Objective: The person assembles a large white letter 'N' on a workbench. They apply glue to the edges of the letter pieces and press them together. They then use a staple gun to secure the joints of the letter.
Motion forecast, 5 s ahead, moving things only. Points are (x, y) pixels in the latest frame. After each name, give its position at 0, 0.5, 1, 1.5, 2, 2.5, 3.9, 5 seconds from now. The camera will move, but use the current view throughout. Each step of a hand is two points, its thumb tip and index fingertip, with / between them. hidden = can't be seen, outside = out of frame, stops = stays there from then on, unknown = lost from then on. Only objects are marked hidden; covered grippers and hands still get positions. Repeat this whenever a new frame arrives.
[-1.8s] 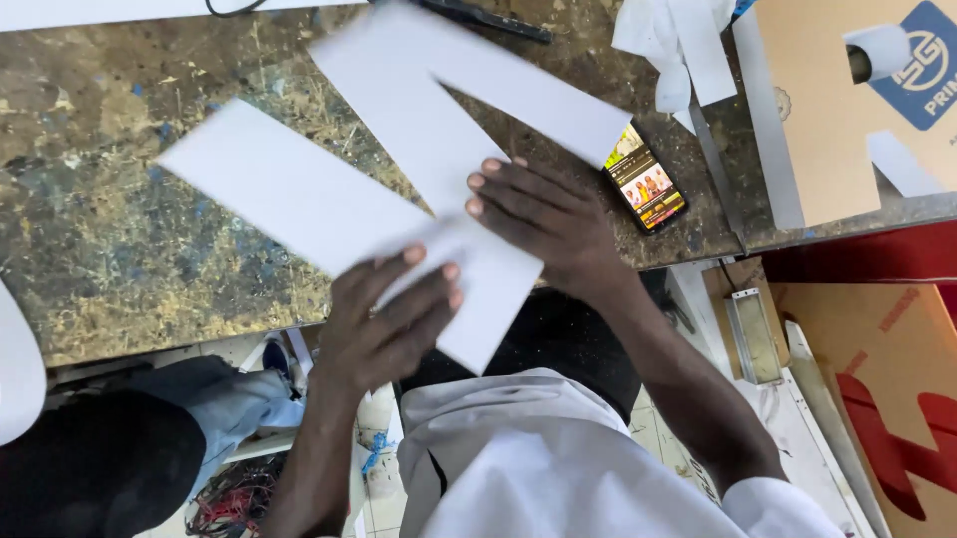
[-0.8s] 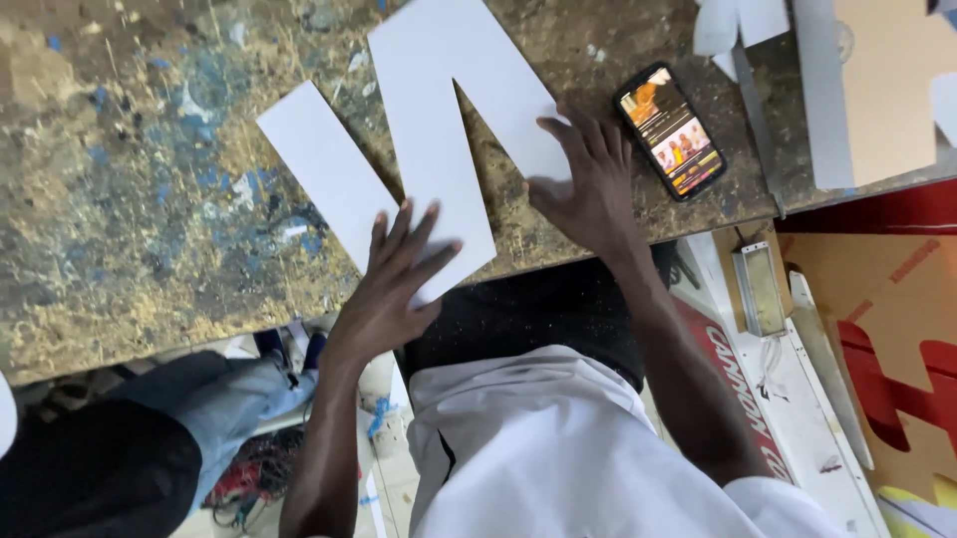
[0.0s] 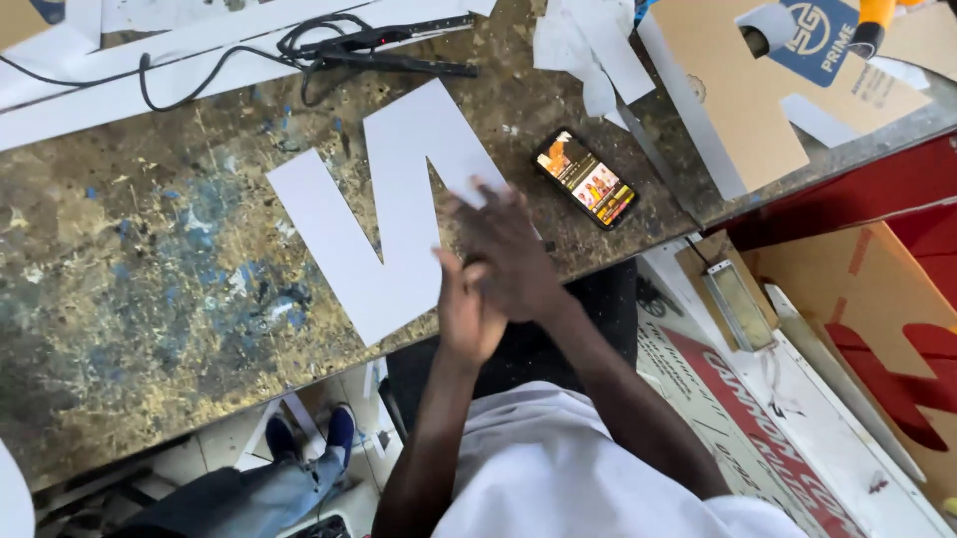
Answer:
long white flexible strip: (157, 51) (157, 51) (157, 51) outside outside outside outside outside
left hand: (443, 259)/(496, 254) (559, 229)/(548, 158) (580, 186)/(590, 148) outside outside outside (722, 181)/(742, 82) (155, 415)/(134, 394)
right hand: (460, 273)/(448, 204) (703, 204)/(638, 131) (527, 195)/(504, 177) outside outside (609, 16)/(617, 6) (550, 233)/(563, 193) (460, 219)/(456, 207)

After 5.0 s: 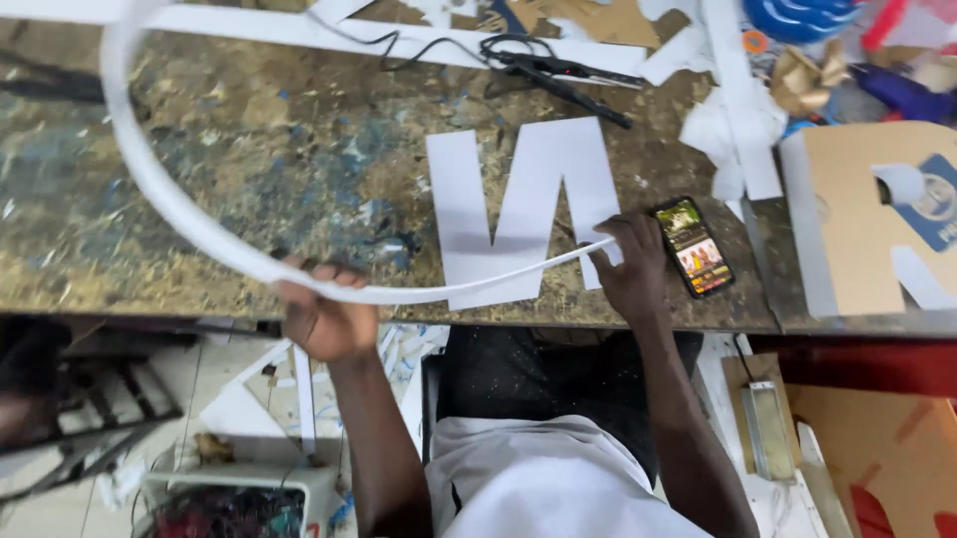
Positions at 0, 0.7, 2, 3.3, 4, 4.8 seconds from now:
large white letter N: (526, 214) (526, 214) (526, 214) (529, 203) (488, 187) (485, 187)
long white flexible strip: (187, 221) (343, 109) (474, 104) (370, 138) (345, 127) (362, 94)
left hand: (295, 290)/(289, 266) (499, 251)/(489, 213) (521, 201)/(516, 170) (552, 271)/(551, 264) (540, 275)/(537, 265) (547, 243)/(546, 240)
right hand: (588, 241)/(595, 229) (571, 266)/(567, 239) (645, 249)/(625, 239) (591, 285)/(601, 252) (568, 279)/(557, 257) (590, 261)/(593, 263)

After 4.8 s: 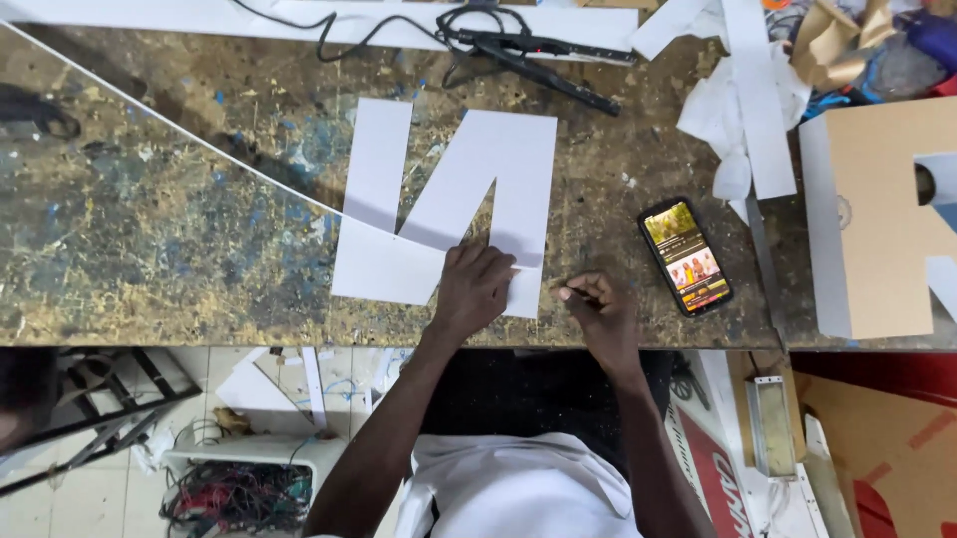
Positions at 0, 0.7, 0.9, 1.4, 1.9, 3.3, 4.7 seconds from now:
long white flexible strip: (239, 161) (249, 173) (241, 168) (229, 165) (216, 161) (226, 169) (212, 195)
left hand: (517, 267)/(516, 263) (516, 265)/(515, 259) (518, 266)/(516, 259) (518, 266)/(515, 261) (458, 243)/(455, 236) (465, 232)/(463, 228) (425, 284)/(432, 278)
right hand: (564, 288)/(569, 288) (585, 281)/(600, 313) (568, 282)/(585, 320) (563, 294)/(582, 316) (549, 290)/(543, 271) (558, 232)/(546, 199) (496, 309)/(484, 273)

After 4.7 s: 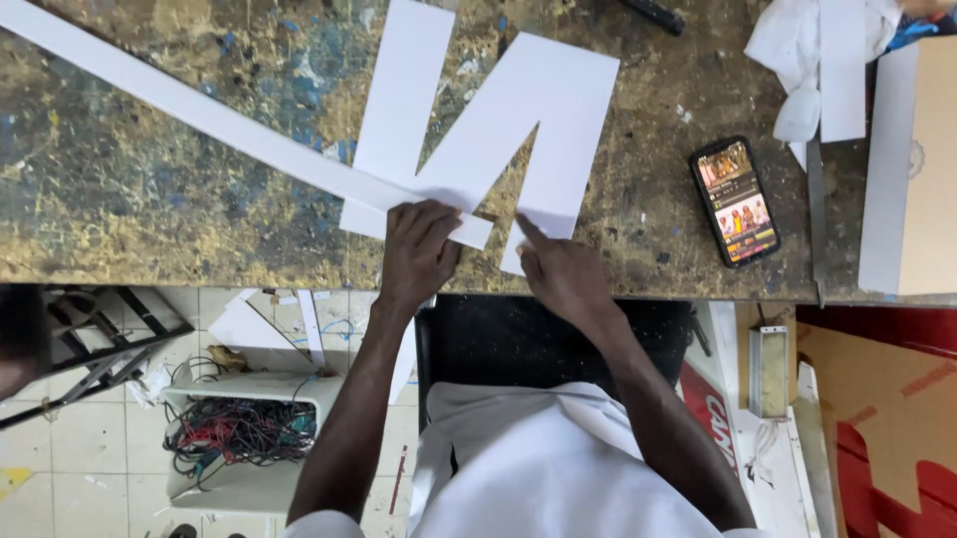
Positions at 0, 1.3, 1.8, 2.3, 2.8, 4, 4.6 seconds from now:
large white letter N: (478, 146) (477, 139) (498, 137) (530, 127) (474, 151) (494, 125) (502, 129)
long white flexible strip: (209, 117) (152, 98) (164, 95) (253, 131) (310, 169) (314, 146) (339, 163)
left hand: (453, 229)/(462, 223) (403, 206)/(409, 187) (426, 216)/(437, 193) (501, 241)/(509, 233) (531, 250)/(536, 241) (544, 254)/(538, 240) (555, 253)/(547, 238)
right hand: (529, 259)/(516, 219) (487, 260)/(471, 227) (517, 279)/(524, 221) (572, 227)/(581, 184) (571, 249)/(561, 223) (577, 257)/(575, 220) (763, 124)/(824, 90)

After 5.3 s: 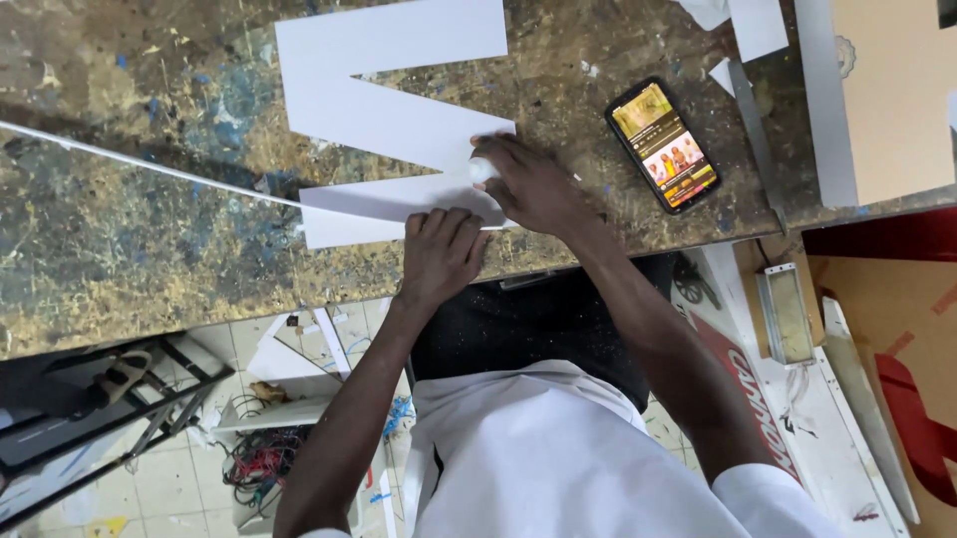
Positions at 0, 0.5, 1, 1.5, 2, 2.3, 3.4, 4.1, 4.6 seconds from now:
large white letter N: (398, 124) (399, 130) (377, 136) (375, 142) (375, 156) (378, 157) (400, 168) (400, 173) (397, 156)
long white flexible strip: (217, 185) (231, 195) (210, 215) (221, 216) (248, 222) (256, 221) (281, 221) stops
small white glue bottle: (480, 170) (467, 209) (470, 190) (473, 190) (471, 194) (472, 191) (474, 190) (475, 189) (531, 234)
left hand: (494, 230)/(481, 220) (456, 249)/(447, 233) (462, 239)/(456, 244) (465, 240)/(465, 241) (464, 240)/(466, 241) (467, 240)/(468, 239) (469, 239)/(471, 240) (466, 237)/(470, 239) (473, 239)/(475, 240)
right hand: (484, 181)/(471, 151) (465, 214)/(462, 185) (451, 200)/(455, 173) (459, 203)/(456, 180) (458, 205)/(454, 186) (458, 203)/(456, 179) (460, 204)/(457, 179) (462, 203)/(458, 179) (515, 246)/(517, 230)

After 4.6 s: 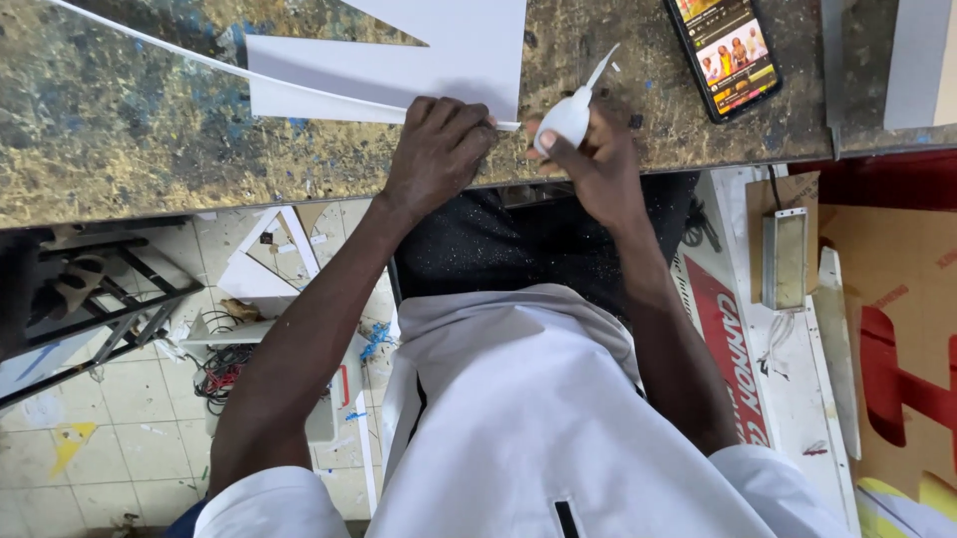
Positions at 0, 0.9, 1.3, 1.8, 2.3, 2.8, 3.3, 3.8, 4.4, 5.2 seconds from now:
long white flexible strip: (254, 76) (241, 73) (241, 68) (264, 61) (271, 46) (268, 45) (271, 46) (270, 45) (270, 45) (213, 47)
small white glue bottle: (564, 123) (562, 139) (564, 146) (598, 87) (580, 57) (558, 60) (545, 61) (573, 62) (616, 47) (596, 26)
right hand: (545, 136)/(545, 119) (553, 144)/(536, 132) (557, 148)/(538, 136) (574, 93)/(583, 64) (560, 65)/(570, 48) (536, 70)/(548, 43) (519, 72)/(533, 48) (550, 72)/(562, 52) (602, 50)/(624, 44) (603, 71)/(669, 17)

